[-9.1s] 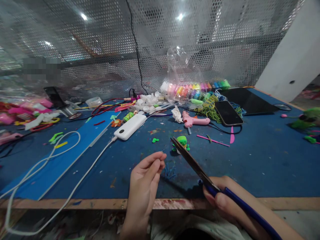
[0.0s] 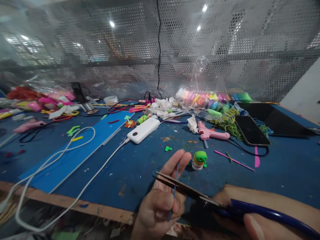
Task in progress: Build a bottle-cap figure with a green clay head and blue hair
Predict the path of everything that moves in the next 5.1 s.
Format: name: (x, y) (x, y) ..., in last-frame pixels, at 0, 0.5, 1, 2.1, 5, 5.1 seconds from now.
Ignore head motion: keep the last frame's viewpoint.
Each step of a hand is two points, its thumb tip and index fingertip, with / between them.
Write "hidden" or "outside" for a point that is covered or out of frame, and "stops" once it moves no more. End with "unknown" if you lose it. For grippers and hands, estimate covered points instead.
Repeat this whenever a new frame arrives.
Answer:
blue-handled scissors: hidden hidden (230, 164) (229, 182) (245, 210) (243, 209)
short blue yarn strand: (174, 191) (172, 191) (180, 184) (160, 162) (195, 185) (195, 187)
left hand: (172, 203)/(176, 156) (170, 201)/(176, 156) (184, 184)/(175, 148) (168, 162)/(159, 146) (198, 199)/(186, 144) (198, 198)/(185, 144)

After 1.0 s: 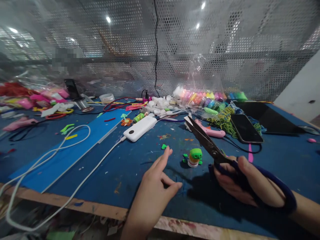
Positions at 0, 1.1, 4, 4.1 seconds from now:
blue-handled scissors: (223, 161) (222, 179) (235, 204) (234, 204)
short blue yarn strand: (175, 181) (155, 160) (189, 182) (189, 184)
left hand: (179, 181)/(171, 147) (163, 160)/(154, 144) (191, 195)/(181, 142) (191, 195)/(181, 142)
right hand: (237, 156)/(228, 187) (233, 196)/(228, 193) outside/(261, 235) outside/(257, 233)

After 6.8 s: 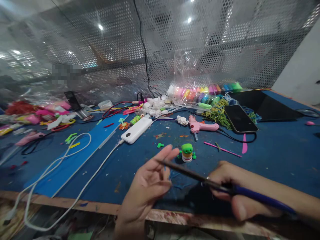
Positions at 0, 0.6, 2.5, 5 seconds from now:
blue-handled scissors: (220, 187) (222, 136) (244, 158) (244, 158)
left hand: (172, 181)/(169, 149) (165, 176)/(172, 158) (176, 122)/(186, 114) unknown
right hand: (239, 217)/(234, 204) (224, 133)/(226, 156) (242, 117)/(246, 119) (184, 204)/(185, 213)

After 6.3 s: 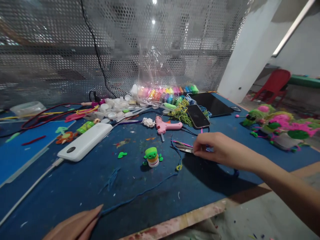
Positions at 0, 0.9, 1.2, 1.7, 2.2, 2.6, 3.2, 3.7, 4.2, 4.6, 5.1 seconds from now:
blue-handled scissors: (204, 152) (204, 152) (204, 152) (204, 152) (204, 152) (204, 153) (210, 206) (177, 223) (187, 217) (190, 216) (198, 225)
long blue yarn strand: (160, 183) (156, 185) (135, 192) (166, 188) (165, 185) (147, 188) (140, 211) outside outside outside outside
yellow-green yarn scrap: (179, 168) (174, 168) (174, 175) (234, 141) hidden hidden hidden hidden hidden hidden hidden
right hand: (195, 155)/(196, 157) (181, 168)/(179, 171) (182, 174)/(180, 178) (242, 143)/(243, 147) unknown

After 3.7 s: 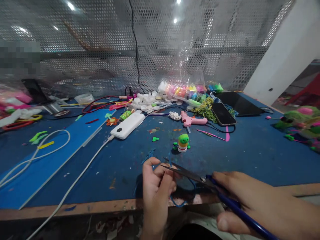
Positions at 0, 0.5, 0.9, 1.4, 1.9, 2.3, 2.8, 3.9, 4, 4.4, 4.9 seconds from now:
blue-handled scissors: (211, 185) (217, 187) (219, 186) (228, 191) (249, 192) (252, 174) (230, 155) (246, 188) (243, 188) stops
long blue yarn strand: (173, 197) (171, 197) (174, 197) (182, 196) (189, 190) (199, 190) (198, 188) (205, 190) (206, 192) (202, 190) (202, 190)
left hand: (171, 165)/(159, 164) (181, 166)/(172, 161) (185, 166)/(176, 160) (197, 171)/(187, 164) (212, 169)/(200, 158) (212, 160)/(198, 158) (213, 161)/(200, 158) (212, 161)/(196, 166) (215, 164)/(197, 167) (215, 165)/(196, 163) (211, 165)/(193, 163)
right hand: (213, 222)/(215, 202) (219, 220)/(227, 208) (217, 205)/(231, 210) (247, 228)/(234, 215) (277, 223)/(251, 223) (237, 180)/(254, 191) (215, 167)/(227, 157) (270, 230)/(252, 202) (266, 230)/(249, 201) (264, 238)/(246, 202) (270, 236)/(249, 207)

